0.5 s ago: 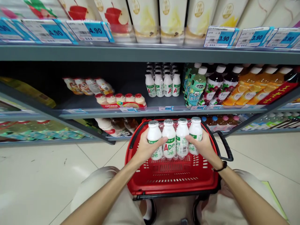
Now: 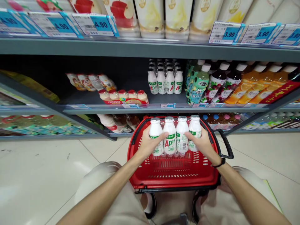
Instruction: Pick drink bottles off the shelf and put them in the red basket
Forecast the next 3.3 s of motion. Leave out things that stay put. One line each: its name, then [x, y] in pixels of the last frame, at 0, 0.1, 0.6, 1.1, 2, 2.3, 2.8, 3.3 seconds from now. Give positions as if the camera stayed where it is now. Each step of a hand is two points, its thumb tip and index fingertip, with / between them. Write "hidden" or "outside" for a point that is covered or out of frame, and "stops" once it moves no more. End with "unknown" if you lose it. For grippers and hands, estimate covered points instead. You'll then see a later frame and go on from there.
left hand: [168, 133]/[162, 127] [168, 133]/[162, 128] [170, 133]/[164, 128] [171, 136]/[165, 131] [173, 137]/[165, 134] [172, 136]/[165, 134] [171, 135]/[163, 132] [169, 134]/[163, 129]
right hand: [184, 133]/[189, 130] [185, 133]/[189, 130] [185, 133]/[190, 131] [187, 129]/[190, 131] [191, 127]/[190, 131] [191, 127]/[191, 132] [190, 130]/[190, 130] [190, 135]/[192, 132]

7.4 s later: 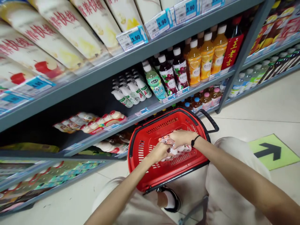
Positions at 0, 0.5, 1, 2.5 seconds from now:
four-pack of white AD milk bottles: [177, 149] [180, 150] [178, 153] [175, 156]
four-pack of white AD milk bottles: [133, 92] [133, 92] [133, 92] [126, 98]
left hand: [174, 154]/[171, 152] [180, 157]/[180, 158] unknown
right hand: [174, 148]/[173, 142] [178, 135]/[177, 134] [177, 136]/[177, 134] [172, 128]/[170, 130]

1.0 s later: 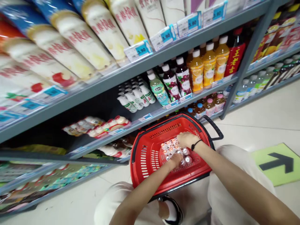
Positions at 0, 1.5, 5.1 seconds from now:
four-pack of white AD milk bottles: [137, 98] [131, 104] [159, 139]
right hand: [179, 143]/[179, 141] [175, 135]/[173, 136] [170, 121]/[172, 133]

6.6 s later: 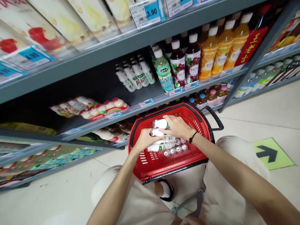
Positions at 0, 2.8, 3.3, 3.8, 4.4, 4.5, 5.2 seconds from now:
four-pack of white AD milk bottles: [160, 134] [156, 149] stops
four-pack of white AD milk bottles: [136, 76] [137, 76] [138, 79] [136, 99] [157, 127] [157, 128] [156, 123]
left hand: [164, 138]/[156, 137] [137, 75]/[132, 68] [138, 87]/[133, 81] [124, 103]/[133, 91] [157, 136]/[147, 135] [157, 136]/[148, 135] [142, 124]/[144, 127]

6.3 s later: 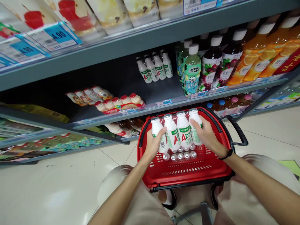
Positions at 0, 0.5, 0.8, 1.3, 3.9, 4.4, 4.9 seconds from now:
four-pack of white AD milk bottles: [178, 131] [179, 130] [179, 130] [180, 130] [228, 177] [192, 133] [187, 134]
left hand: [165, 128]/[163, 131] [165, 128]/[163, 131] [164, 128]/[163, 132] [165, 128]/[163, 132] [221, 202]/[240, 201] [174, 138]/[165, 120] [171, 137]/[164, 128]

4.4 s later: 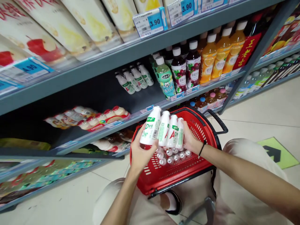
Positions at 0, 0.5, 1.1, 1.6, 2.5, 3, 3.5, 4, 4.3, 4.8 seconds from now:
four-pack of white AD milk bottles: [164, 130] [161, 131] [175, 144] [172, 142] [184, 140] [181, 143] stops
green drink bottle with white cap: [165, 79] [165, 79] [165, 79] [165, 79] [165, 79] [165, 79] [165, 79] [165, 76] [166, 77] [164, 115]
left hand: [158, 139]/[147, 124] [156, 139]/[150, 133] [167, 145]/[162, 135] [171, 140]/[167, 129] [136, 170]/[136, 168] [139, 167]/[138, 165] [144, 162]/[145, 161] unknown
right hand: [180, 119]/[174, 128] [169, 125]/[173, 120] [187, 148]/[181, 140] [177, 143]/[181, 143] [185, 137]/[188, 136] [179, 142]/[183, 143] unknown

